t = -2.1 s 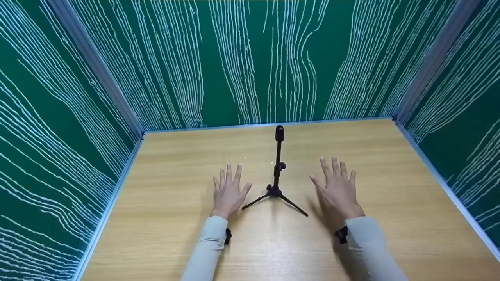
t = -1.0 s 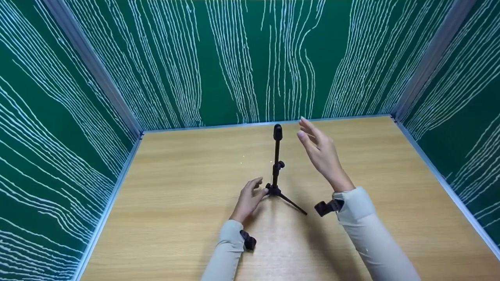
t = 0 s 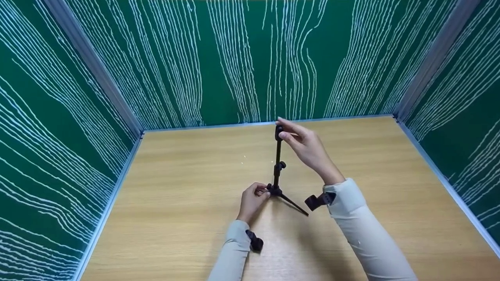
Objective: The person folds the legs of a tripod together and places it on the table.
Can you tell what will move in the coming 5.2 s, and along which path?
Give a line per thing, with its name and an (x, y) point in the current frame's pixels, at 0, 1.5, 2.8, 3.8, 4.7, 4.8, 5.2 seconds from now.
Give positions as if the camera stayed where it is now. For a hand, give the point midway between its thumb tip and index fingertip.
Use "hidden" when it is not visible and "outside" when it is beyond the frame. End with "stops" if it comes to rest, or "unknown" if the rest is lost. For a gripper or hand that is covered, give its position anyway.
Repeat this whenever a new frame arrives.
right hand: (289, 125) (286, 127) (286, 128) (286, 128) (286, 135) stops

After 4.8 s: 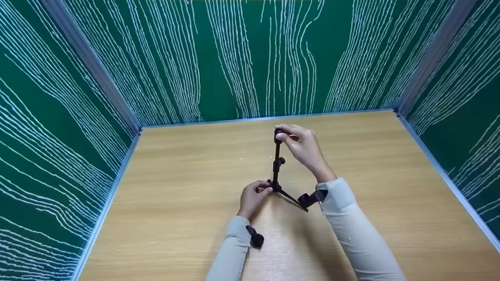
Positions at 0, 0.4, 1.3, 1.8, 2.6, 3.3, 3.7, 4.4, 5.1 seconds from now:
right hand: (285, 130) (285, 131) (285, 131) (284, 132) (284, 144) (284, 151) stops

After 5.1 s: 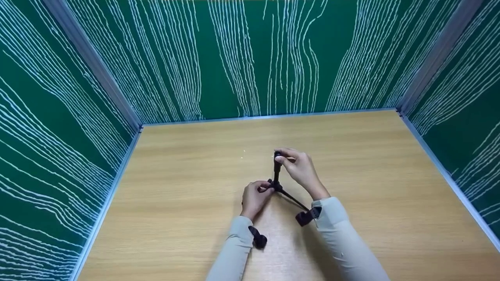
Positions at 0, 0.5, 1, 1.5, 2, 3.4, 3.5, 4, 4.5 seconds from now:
left hand: (282, 186) (283, 185) (283, 185) (284, 183) (284, 181) (284, 176) stops

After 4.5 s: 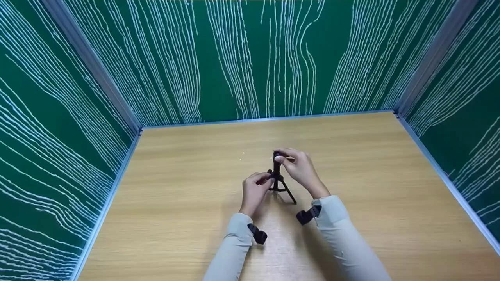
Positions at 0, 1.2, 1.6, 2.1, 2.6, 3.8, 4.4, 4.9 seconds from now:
left hand: (283, 175) (283, 173) (283, 173) (283, 172) (282, 172) (279, 175) (276, 183) (276, 185)
right hand: (285, 152) (284, 152) (285, 152) (284, 152) (284, 151) (289, 151) (295, 167) (295, 180)

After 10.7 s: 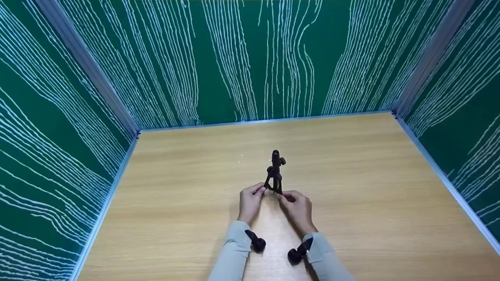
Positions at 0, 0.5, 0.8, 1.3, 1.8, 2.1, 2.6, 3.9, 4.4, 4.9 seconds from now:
right hand: (290, 193) (287, 196) (285, 198) (282, 199) (282, 199) (283, 198) (293, 189) (293, 183) (293, 185) (294, 188)

